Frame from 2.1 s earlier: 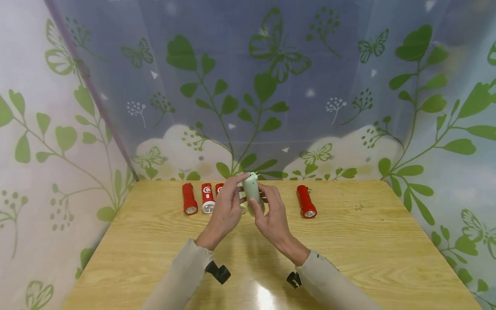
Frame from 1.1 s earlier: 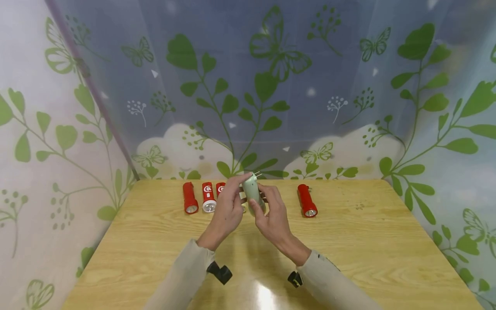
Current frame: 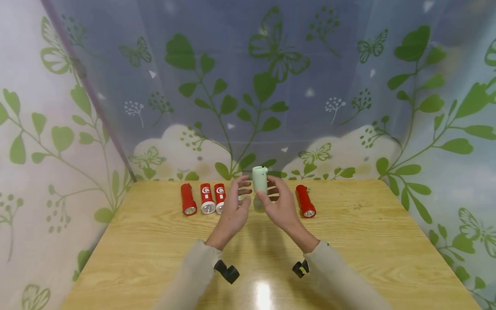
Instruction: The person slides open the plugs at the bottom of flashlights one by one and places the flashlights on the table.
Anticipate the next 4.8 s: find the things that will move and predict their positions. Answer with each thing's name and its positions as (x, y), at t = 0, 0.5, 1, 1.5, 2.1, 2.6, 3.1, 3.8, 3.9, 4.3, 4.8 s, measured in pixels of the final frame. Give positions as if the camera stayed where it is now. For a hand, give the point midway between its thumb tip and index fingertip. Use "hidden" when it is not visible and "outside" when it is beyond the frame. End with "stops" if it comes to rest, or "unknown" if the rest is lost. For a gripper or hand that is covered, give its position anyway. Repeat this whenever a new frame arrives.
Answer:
mint green flashlight: (260, 185) (264, 186) (269, 191) (277, 197) (280, 199) (282, 200) stops
left hand: (250, 183) (257, 185) (263, 189) (270, 200) (276, 205) (278, 206) (278, 207) (276, 203) (274, 201) (254, 197) (228, 209)
right hand: (259, 182) (264, 183) (269, 186) (276, 191) (278, 193) (280, 193) (282, 197) (285, 183) (284, 179) (276, 176) (262, 178)

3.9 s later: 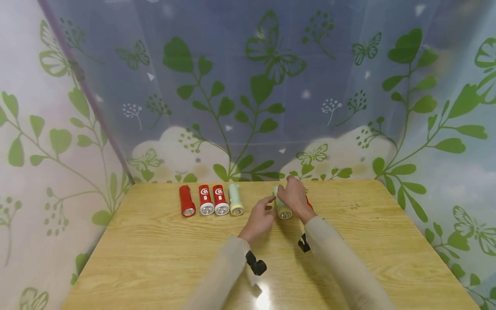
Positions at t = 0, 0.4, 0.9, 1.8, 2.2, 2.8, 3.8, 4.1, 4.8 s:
mint green flashlight: (236, 199) (236, 199) (236, 199) (236, 199) (237, 199) (237, 198) (247, 188) (250, 184) (250, 184)
left hand: (272, 201) (252, 197) (226, 210) (215, 221) (212, 224) (211, 225) (220, 215) (227, 207) (235, 186)
right hand: (282, 180) (275, 177) (260, 179) (242, 191) (238, 193) (238, 200) (246, 186) stops

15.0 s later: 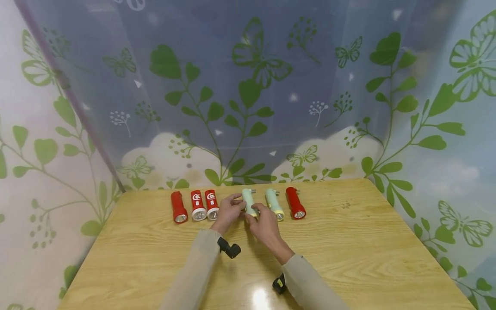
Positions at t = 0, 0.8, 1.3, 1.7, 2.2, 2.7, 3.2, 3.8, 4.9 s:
left hand: (245, 196) (246, 199) (247, 200) (247, 199) (244, 197) (228, 191) (203, 200) (189, 212) (177, 226)
right hand: (249, 208) (250, 209) (252, 208) (254, 207) (254, 201) (248, 195) (236, 193) (227, 195) (216, 202)

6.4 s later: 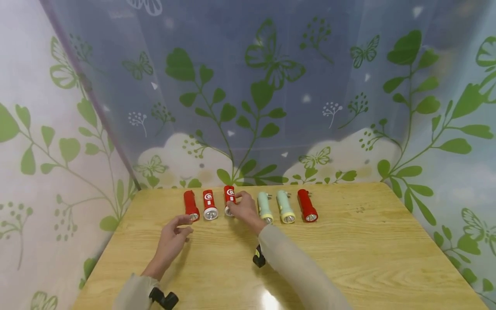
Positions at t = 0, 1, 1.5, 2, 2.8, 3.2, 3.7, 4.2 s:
left hand: (195, 218) (210, 202) (215, 191) (219, 184) (223, 181) stops

